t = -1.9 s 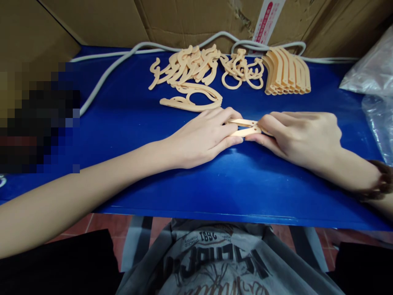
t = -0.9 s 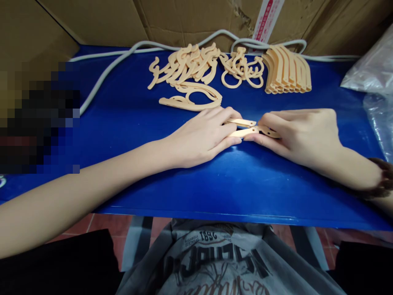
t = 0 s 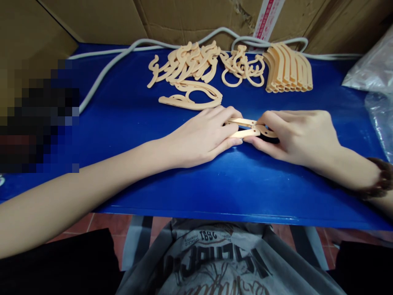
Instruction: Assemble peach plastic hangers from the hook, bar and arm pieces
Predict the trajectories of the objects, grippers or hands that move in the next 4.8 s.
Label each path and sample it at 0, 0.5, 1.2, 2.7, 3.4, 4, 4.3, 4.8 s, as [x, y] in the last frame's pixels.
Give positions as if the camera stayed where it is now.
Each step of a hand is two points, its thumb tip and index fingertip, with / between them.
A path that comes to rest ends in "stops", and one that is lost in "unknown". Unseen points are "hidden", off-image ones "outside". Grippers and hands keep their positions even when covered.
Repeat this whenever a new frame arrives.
right hand: [244, 136]/[254, 131] [243, 134]/[255, 132] [243, 135]/[257, 133] [245, 138]/[256, 135] [244, 138]/[258, 135] [245, 139]/[257, 137] [246, 138]/[254, 139] [247, 143]/[258, 142]

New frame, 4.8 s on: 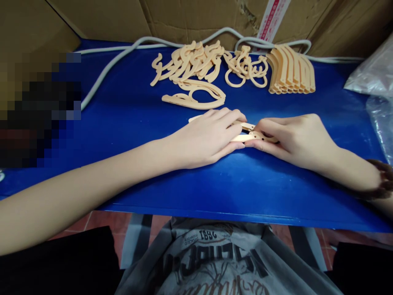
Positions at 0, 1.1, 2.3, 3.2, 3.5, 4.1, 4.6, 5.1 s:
right hand: [251, 144]/[260, 143] [251, 140]/[263, 140] [249, 141]/[265, 139] [250, 141]/[266, 139] [250, 142]/[269, 140] [249, 141]/[265, 141] [249, 142]/[265, 142] [249, 139]/[269, 141]

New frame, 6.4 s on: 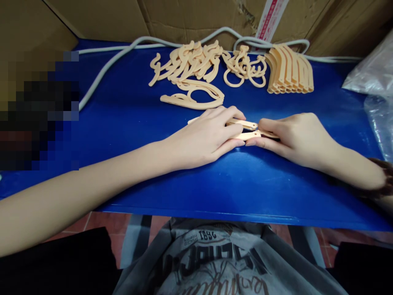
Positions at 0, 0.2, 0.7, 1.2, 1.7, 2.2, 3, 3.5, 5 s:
right hand: [251, 141]/[268, 139] [253, 134]/[268, 139] [249, 135]/[269, 141] [247, 136]/[267, 143] [244, 137]/[265, 144] [245, 138]/[267, 144] [248, 145]/[269, 143] [244, 140]/[268, 142] [244, 141]/[270, 143]

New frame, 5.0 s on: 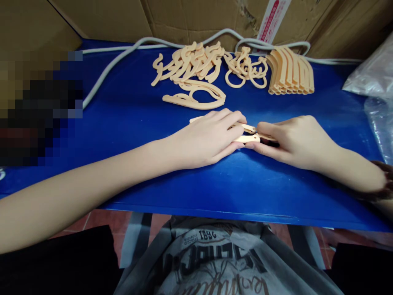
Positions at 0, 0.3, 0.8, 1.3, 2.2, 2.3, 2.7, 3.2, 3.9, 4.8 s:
partly assembled peach plastic hanger: [238, 133] [238, 133] [238, 131] [240, 130] [240, 132] [239, 137] [230, 142] [234, 136] [232, 140] [226, 145]
curved peach plastic arm piece: [271, 138] [271, 138] [272, 136] [272, 136] [271, 144] [274, 153] [272, 143] [270, 130] [251, 144] [246, 158]
left hand: [242, 142]/[240, 139] [242, 142]/[240, 139] [243, 139]/[243, 137] [245, 139]/[243, 139] [248, 140]/[238, 141] [251, 141]/[236, 142] [240, 131]/[247, 124] [243, 134]/[255, 122] [244, 134]/[254, 124] [247, 133]/[247, 125]
right hand: [245, 141]/[271, 143] [246, 140]/[269, 144] [248, 136]/[266, 144] [253, 137]/[260, 143] [248, 145]/[268, 146] [245, 157]/[271, 153] [245, 185]/[272, 172] [243, 169]/[266, 154] [243, 178]/[255, 164] [244, 189]/[248, 185]

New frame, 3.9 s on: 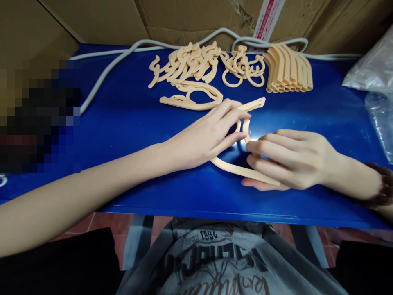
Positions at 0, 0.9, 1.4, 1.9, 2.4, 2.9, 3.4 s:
partly assembled peach plastic hanger: [230, 140] [224, 145] [221, 145] [222, 143] [225, 137] [227, 135] [228, 139]
curved peach plastic arm piece: [249, 143] [244, 157] [248, 159] [238, 167] hidden hidden hidden
left hand: [242, 133]/[252, 123] [244, 133]/[245, 124] [240, 126]/[238, 126] [239, 122]/[239, 124] [238, 127]/[240, 122] [233, 129]/[239, 122] [233, 134]/[242, 125]
right hand: [242, 178]/[253, 163] [243, 188]/[247, 185] [244, 188]/[251, 186] [249, 195]/[237, 191] [253, 186]/[237, 183] [245, 166]/[237, 166] [242, 166]/[236, 163]

